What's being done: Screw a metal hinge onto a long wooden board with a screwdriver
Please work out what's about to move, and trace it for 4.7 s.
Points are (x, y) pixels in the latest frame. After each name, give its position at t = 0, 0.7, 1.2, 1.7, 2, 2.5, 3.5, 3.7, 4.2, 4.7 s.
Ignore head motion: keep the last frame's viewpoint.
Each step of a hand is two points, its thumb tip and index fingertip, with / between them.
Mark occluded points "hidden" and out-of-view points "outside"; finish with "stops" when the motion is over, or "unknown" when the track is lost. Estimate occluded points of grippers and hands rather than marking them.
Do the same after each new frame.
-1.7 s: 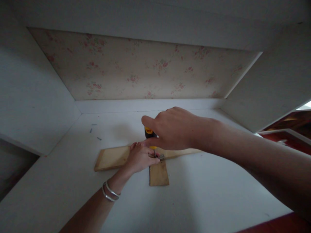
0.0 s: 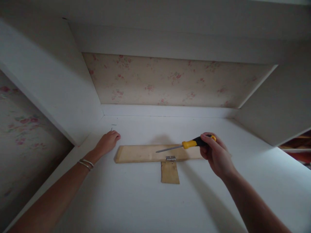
yellow and black screwdriver: (190, 144) (191, 142) (194, 144) (194, 145) (191, 149) (192, 148) (195, 139) (191, 138) (180, 139) (183, 139)
small metal screw: hidden (157, 147) (160, 148) (161, 150) (160, 156) (165, 158) (171, 158) (171, 159) (175, 164) (174, 163)
left hand: (120, 137)/(120, 139) (157, 148)/(157, 150) (160, 149)/(160, 152) (160, 149)/(160, 152) (160, 154)/(159, 158) (162, 156)/(162, 160) (162, 158)/(164, 155) (162, 159)/(163, 155) (165, 162)/(164, 154) (166, 162)/(164, 154)
right hand: (202, 135)/(204, 137) (205, 134)/(208, 136) (209, 136)/(211, 138) (208, 137)/(210, 139) (204, 146)/(205, 140) (205, 146)/(205, 138) (198, 129)/(203, 127) (193, 130)/(197, 128) (178, 130)/(181, 123) (179, 131)/(185, 124)

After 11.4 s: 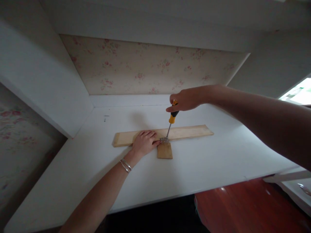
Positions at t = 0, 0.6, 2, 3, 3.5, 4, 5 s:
right hand: (168, 113)/(171, 107) (168, 114)/(172, 107) (170, 113)/(177, 108) (171, 119)/(170, 111) (169, 115)/(174, 109) (170, 115)/(177, 110) (168, 115)/(173, 109)

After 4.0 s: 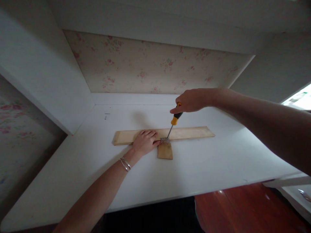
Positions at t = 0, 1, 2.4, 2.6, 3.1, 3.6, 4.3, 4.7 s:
right hand: (171, 114)/(179, 109) (170, 114)/(175, 108) (169, 112)/(177, 109) (169, 115)/(168, 108) (171, 115)/(175, 109) (170, 117)/(173, 109) (172, 116)/(180, 110) (174, 118)/(176, 110)

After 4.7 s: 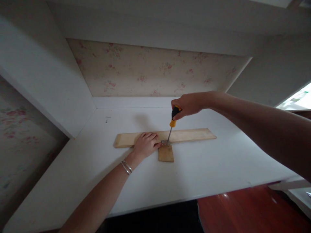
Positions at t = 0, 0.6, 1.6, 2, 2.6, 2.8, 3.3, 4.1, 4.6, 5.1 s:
yellow and black screwdriver: (173, 122) (173, 119) (193, 136) (188, 136) (184, 138) (183, 138) (181, 140) (162, 156) stops
long wooden board: (165, 137) (165, 135) (162, 131) (164, 130) stops
metal hinge: (165, 142) (165, 142) (161, 136) stops
small metal screw: (106, 121) (106, 121) (106, 121) (106, 121) (106, 121) (109, 121) (119, 123) (140, 126) (143, 129) (143, 129)
left hand: (160, 144)/(159, 138) (160, 143)/(160, 137) (158, 138)/(157, 132) (156, 140)/(156, 134) (107, 122)/(104, 124) (110, 122)/(105, 124) (109, 122)/(107, 122) (139, 128)/(140, 130) (143, 131)/(145, 133) (143, 132)/(144, 132)
right hand: (174, 120)/(176, 113) (170, 111)/(175, 110) (205, 143)/(199, 144) (198, 145)/(192, 146) (195, 152)/(185, 146) (195, 153)/(185, 147) (193, 153)/(183, 148) (166, 168)/(163, 166) (163, 168)/(160, 165) (164, 168)/(161, 168)

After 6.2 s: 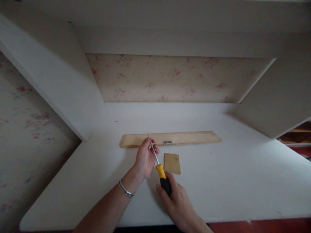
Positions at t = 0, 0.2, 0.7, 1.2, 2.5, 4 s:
yellow and black screwdriver: (161, 171) (167, 171) (205, 159) (206, 155) (205, 160) (203, 157)
small metal screw: (149, 135) (154, 131) (173, 130) (175, 135) (168, 144) (167, 145)
left hand: (150, 138)/(151, 139) (155, 140)/(156, 144) (177, 183)/(175, 156) (173, 172)/(171, 155) (169, 155)/(167, 150) (166, 149)/(165, 146)
right hand: (159, 185)/(161, 176) (165, 185)/(166, 174) (216, 171)/(213, 163) (218, 161)/(214, 158) (215, 162)/(212, 162) (212, 157)/(209, 157)

